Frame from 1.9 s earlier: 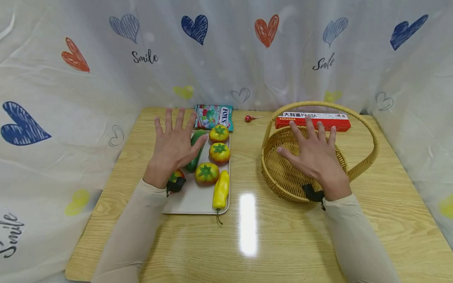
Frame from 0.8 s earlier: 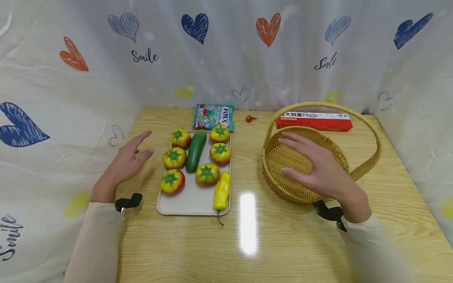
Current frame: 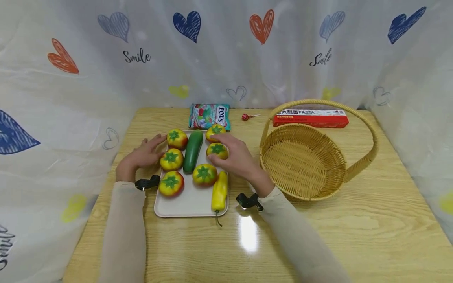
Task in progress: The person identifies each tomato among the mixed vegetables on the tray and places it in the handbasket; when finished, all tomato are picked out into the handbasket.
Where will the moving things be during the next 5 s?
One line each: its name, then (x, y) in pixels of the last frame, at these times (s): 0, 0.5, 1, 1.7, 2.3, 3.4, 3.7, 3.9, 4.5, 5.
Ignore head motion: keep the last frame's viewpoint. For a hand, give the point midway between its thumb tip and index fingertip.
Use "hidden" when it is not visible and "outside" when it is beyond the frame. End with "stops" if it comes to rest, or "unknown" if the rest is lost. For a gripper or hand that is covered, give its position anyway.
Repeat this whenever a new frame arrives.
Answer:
yellow-red tomato: (217, 152) (216, 153) (216, 153) (241, 150) (280, 154) (276, 154) stops
right hand: (208, 147) (213, 151) (212, 151) (241, 148) (280, 154) (259, 155) (225, 160) (211, 164) (203, 175) (211, 169)

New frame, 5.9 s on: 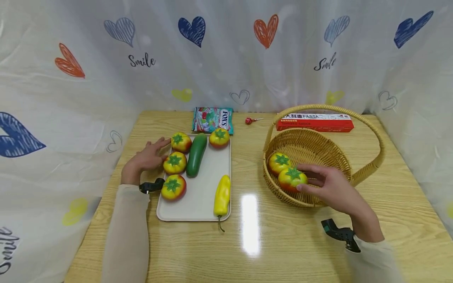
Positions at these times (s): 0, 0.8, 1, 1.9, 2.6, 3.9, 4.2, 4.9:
yellow-red tomato: (292, 180) (279, 171) stops
yellow-red tomato: (219, 138) (219, 138) (219, 138) (219, 138) (216, 141) (286, 176) (307, 185) (287, 179)
right hand: (294, 178) (284, 169) (285, 167) (214, 131) (215, 139) (288, 176) (305, 183) (285, 180)

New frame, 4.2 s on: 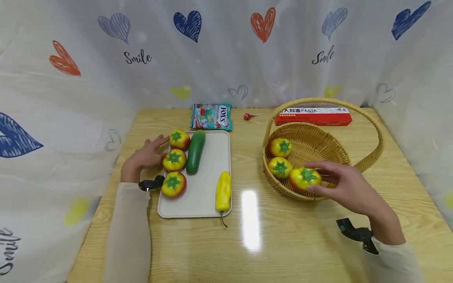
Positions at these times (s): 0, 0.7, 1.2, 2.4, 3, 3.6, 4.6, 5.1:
yellow-red tomato: (305, 179) (285, 175) (280, 170) stops
yellow-red tomato: (174, 185) (174, 185) (174, 185) (174, 185) (173, 191) (180, 193) (307, 177) (300, 182)
right hand: (304, 178) (284, 175) (287, 168) (173, 185) (173, 187) (180, 192) (309, 177) (301, 182)

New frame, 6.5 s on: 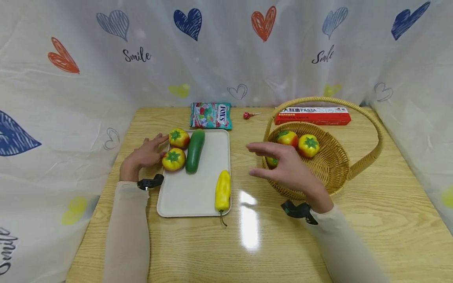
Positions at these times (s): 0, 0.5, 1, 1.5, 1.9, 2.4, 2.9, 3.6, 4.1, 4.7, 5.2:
yellow-red tomato: (179, 139) (179, 139) (177, 137) (175, 131) (188, 149) (295, 166) (312, 180) (302, 183) (304, 183) (305, 180) (306, 177)
right hand: (247, 160) (188, 138) (173, 136) (169, 131) (187, 146) (293, 168) (309, 181) (300, 183) (301, 178) (250, 165) (188, 156)

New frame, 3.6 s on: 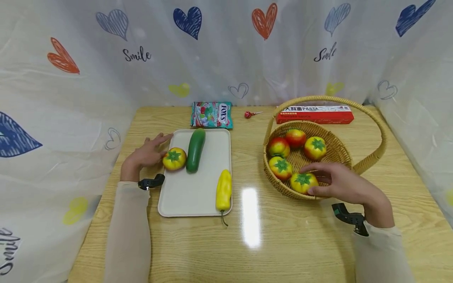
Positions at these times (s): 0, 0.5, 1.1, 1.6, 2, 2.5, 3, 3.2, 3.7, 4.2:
yellow-red tomato: (175, 159) (175, 159) (175, 159) (175, 159) (174, 159) (172, 161) (171, 164) (171, 163) (244, 159) (306, 156)
right hand: (302, 183) (302, 178) (251, 165) (188, 156) (171, 153) (167, 159) (167, 164) (168, 163) (244, 159) (307, 157)

